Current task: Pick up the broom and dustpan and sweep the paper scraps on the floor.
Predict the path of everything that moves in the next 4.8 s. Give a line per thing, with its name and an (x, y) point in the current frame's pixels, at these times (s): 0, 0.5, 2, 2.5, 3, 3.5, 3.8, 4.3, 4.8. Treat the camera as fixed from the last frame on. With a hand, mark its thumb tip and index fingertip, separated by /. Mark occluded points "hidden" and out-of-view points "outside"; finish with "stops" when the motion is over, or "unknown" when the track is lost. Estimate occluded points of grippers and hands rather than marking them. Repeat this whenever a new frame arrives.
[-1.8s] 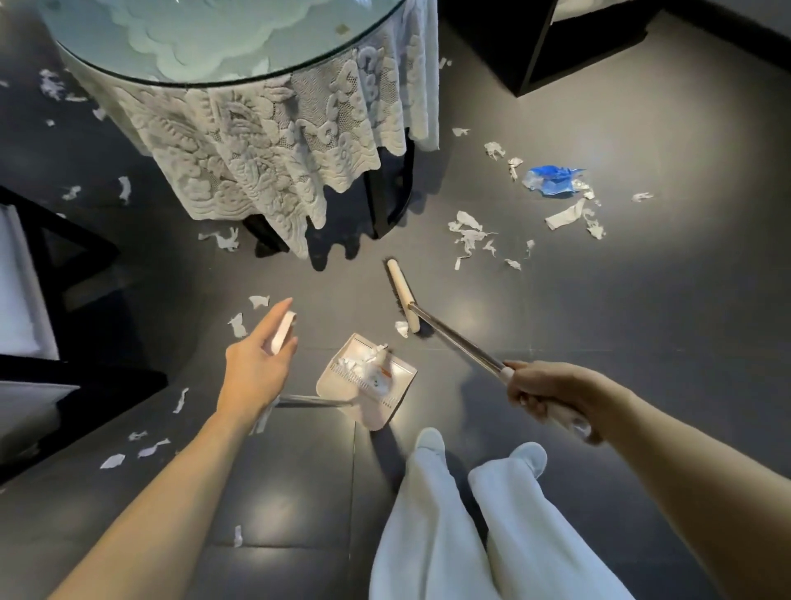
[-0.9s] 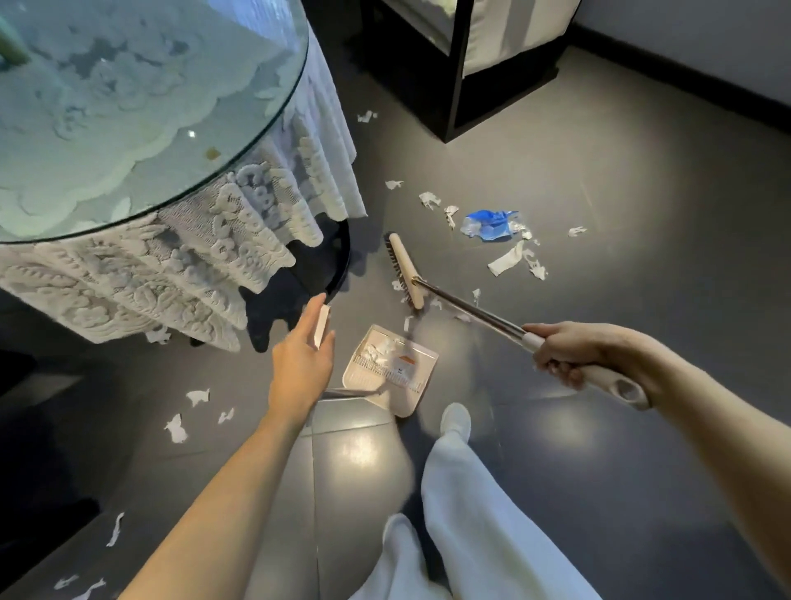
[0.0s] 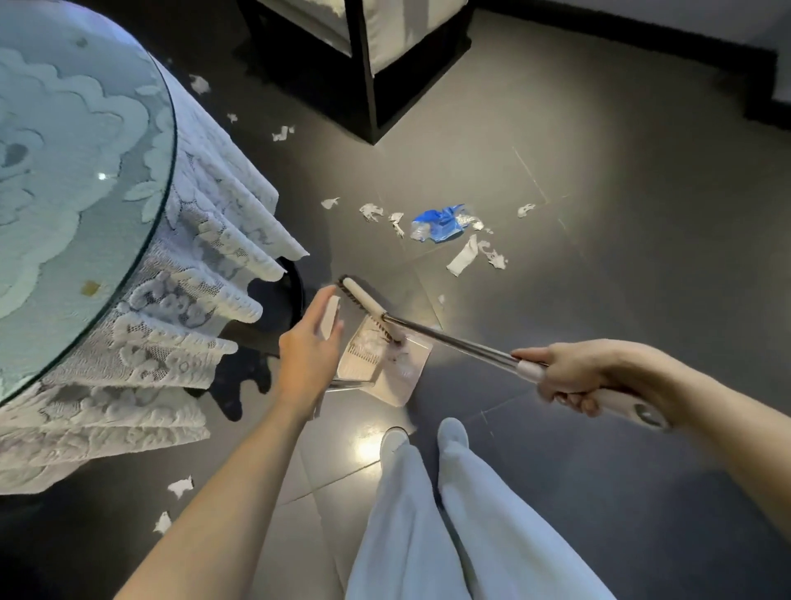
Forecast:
broom with metal shaft and white grip: (463, 345) (500, 332) (592, 219) (658, 153) (662, 144) (701, 198) (697, 209) (652, 275) (695, 214)
beige long-handled dustpan: (383, 365) (408, 358) (545, 192) (580, 173) (645, 154) (653, 219) (638, 276) (620, 291) (640, 273)
blue plastic wrapper: (439, 224) (439, 224) (478, 145) (386, 248) stops
small white paper scrap: (525, 209) (525, 209) (525, 209) (525, 209) (588, 148) hidden hidden hidden hidden
left hand: (341, 319)/(338, 284) (388, 301)/(391, 266) (521, 134)/(512, 110) (552, 128)/(545, 101) (611, 124)/(598, 99) (602, 179)/(584, 150) (586, 238)/(567, 208) (576, 242)/(557, 211) (598, 234)/(580, 200)
right hand: (544, 390)/(500, 360) (547, 381)/(523, 356) (650, 247)/(613, 233) (727, 190)/(690, 168) (715, 150)/(681, 159) outside/(727, 196) outside/(730, 210) (757, 292)/(685, 278) (789, 238)/(727, 217)

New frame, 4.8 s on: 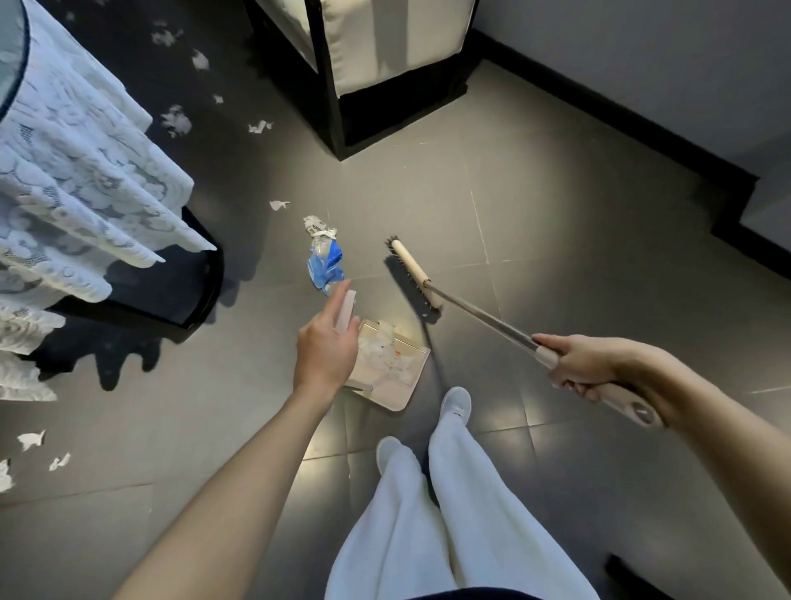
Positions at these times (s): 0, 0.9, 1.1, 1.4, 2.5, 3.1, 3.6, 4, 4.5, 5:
broom with metal shaft and white grip: (492, 322) (458, 345) (460, 336) (413, 253) (366, 144) (285, 53) (265, 68) (274, 21) outside outside
beige long-handled dustpan: (387, 367) (394, 347) (380, 351) (344, 315) (316, 172) (233, 97) (223, 65) (229, 36) outside outside
blue plastic wrapper: (325, 264) (325, 264) (325, 264) (306, 242) (319, 167) (256, 73) (246, 39) (253, 12) outside outside
zigzag white paper scrap: (260, 126) (260, 126) (260, 126) (260, 126) (260, 126) (260, 126) (260, 126) (260, 126) (226, 59) (234, 64)
left hand: (356, 316)/(349, 278) (370, 290)/(367, 254) (343, 295)/(334, 257) (297, 287)/(275, 254) (259, 149)/(234, 132) (192, 77)/(168, 57) (170, 37)/(150, 19) (173, 17)/outside outside outside
right hand: (555, 375)/(525, 333) (521, 390)/(493, 375) (542, 381)/(501, 343) (476, 288)/(453, 259) (422, 128)/(393, 135) (327, 61)/(315, 58) (309, 65)/(293, 78) (317, 15)/(296, 25) outside outside/(281, 2)

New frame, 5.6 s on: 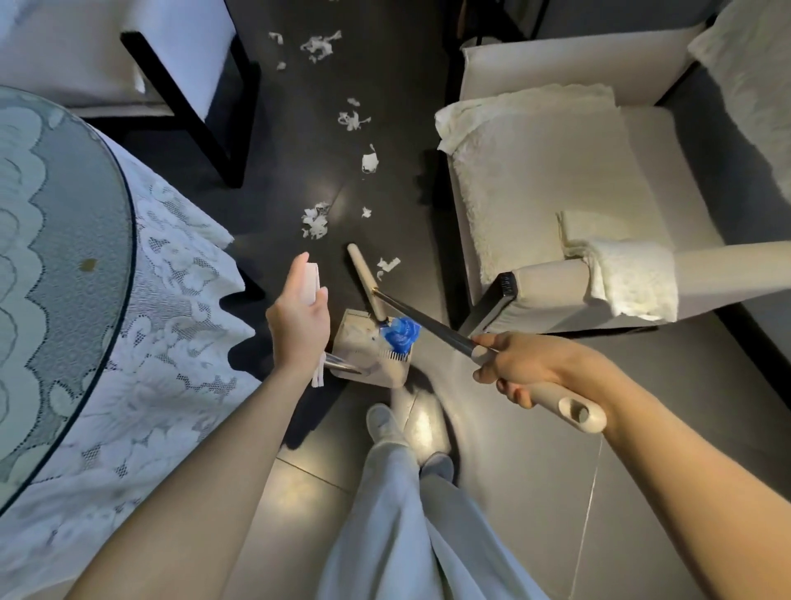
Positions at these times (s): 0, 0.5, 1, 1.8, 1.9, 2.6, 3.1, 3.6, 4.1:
broom with metal shaft and white grip: (439, 332) (427, 233) (389, 238) (375, 114) (373, 105) (365, 83) (326, 99) (321, 87) (370, 22)
beige long-handled dustpan: (370, 350) (359, 281) (333, 236) (294, 181) (298, 174) (307, 132) (274, 128) (253, 101) (290, 51)
blue plastic wrapper: (400, 334) (392, 260) (364, 219) (327, 163) (329, 157) (330, 113) (300, 109) (280, 87) (316, 42)
shredded white paper clump: (315, 221) (315, 221) (315, 221) (315, 221) (315, 221) (315, 221) (315, 221) (307, 163) (288, 37)
tiny white paper bit: (366, 213) (366, 213) (366, 213) (333, 138) (323, 118) hidden hidden hidden hidden
flat white paper piece: (370, 161) (370, 161) (370, 161) (370, 161) (370, 161) (370, 161) (370, 161) (370, 161) (319, 33)
left hand: (319, 290)/(305, 255) (300, 226)/(283, 198) (298, 169)/(285, 140) (254, 138)/(236, 110) (255, 133)/(237, 108) (244, 101)/(224, 85) (215, 96)/(197, 75) (215, 70)/(206, 45) (259, 18)/outside
right hand: (478, 378)/(466, 349) (453, 266)/(451, 242) (430, 271)/(412, 256) (405, 132)/(400, 124) (402, 124)/(400, 114) (401, 85)/(390, 88) (359, 113)/(347, 104) (379, 78)/(353, 81) (408, 25)/(396, 25)

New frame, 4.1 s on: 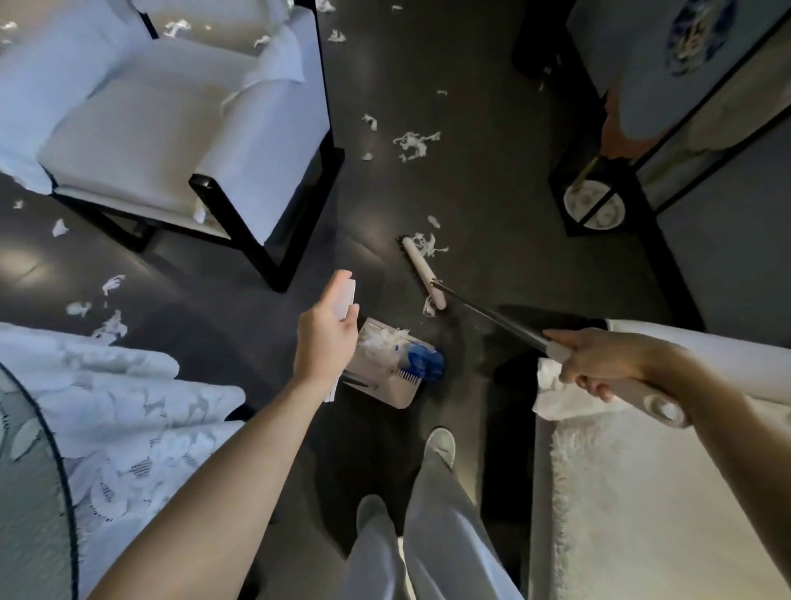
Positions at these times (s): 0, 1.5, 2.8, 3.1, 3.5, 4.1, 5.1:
broom with metal shaft and white grip: (504, 323) (503, 156) outside outside outside outside outside
beige long-handled dustpan: (384, 365) (435, 185) outside outside outside outside outside
blue plastic wrapper: (424, 362) (470, 183) outside outside outside outside outside
shredded white paper clump: (387, 343) (407, 264) hidden hidden hidden hidden hidden
left hand: (354, 308)/(350, 277) (416, 121)/(415, 97) outside outside outside outside outside
right hand: (565, 379)/(538, 333) (532, 190)/(524, 184) outside outside outside outside outside

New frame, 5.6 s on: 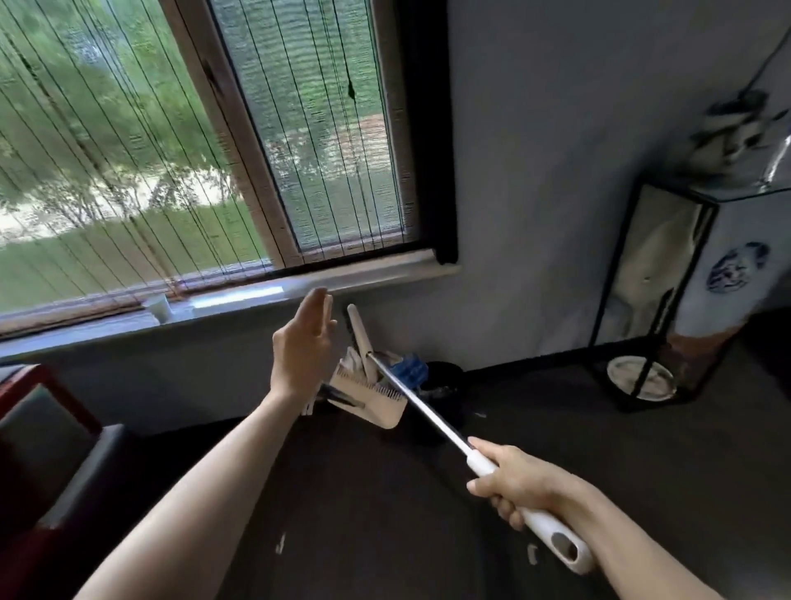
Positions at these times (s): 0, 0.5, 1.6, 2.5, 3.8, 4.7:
broom with metal shaft and white grip: (426, 412) (450, 374) (514, 397) (518, 406) (534, 431) (750, 532)
beige long-handled dustpan: (367, 392) (397, 350) (413, 344) (409, 342) (413, 361) (628, 524)
blue plastic wrapper: (408, 372) (429, 344) (425, 365) (439, 373) hidden hidden
left hand: (333, 325)/(318, 289) (414, 317)/(417, 290) (457, 435)/(459, 383) (447, 453)/(456, 400) (434, 304)/(418, 261) (661, 430)/(681, 388)
right hand: (471, 486)/(467, 431) (465, 427)/(476, 401) (542, 471)/(548, 438) (546, 475)/(547, 445) (548, 476)/(554, 459) outside/(768, 587)

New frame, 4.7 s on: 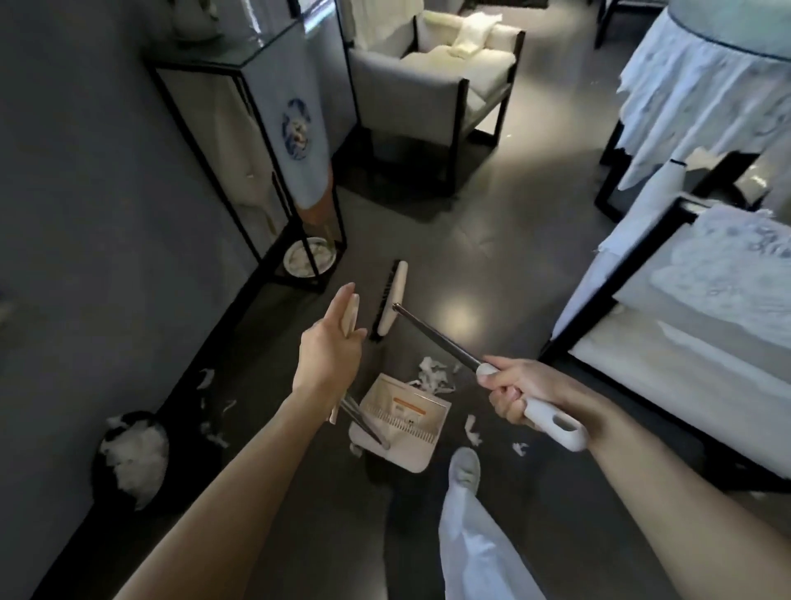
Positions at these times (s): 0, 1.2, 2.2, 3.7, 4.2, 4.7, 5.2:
broom with metal shaft and white grip: (447, 344) (561, 62) outside (577, 28) (599, 10) outside outside
beige long-handled dustpan: (399, 423) (521, 67) (581, 14) (573, 8) (574, 9) outside outside
left hand: (359, 325)/(343, 277) (515, 23)/outside (570, 2)/outside (562, 3)/outside outside outside outside
right hand: (477, 388)/(476, 369) (567, 68)/(566, 75) (618, 2)/(618, 3) (596, 30)/(590, 38) (629, 6)/(622, 8) outside outside

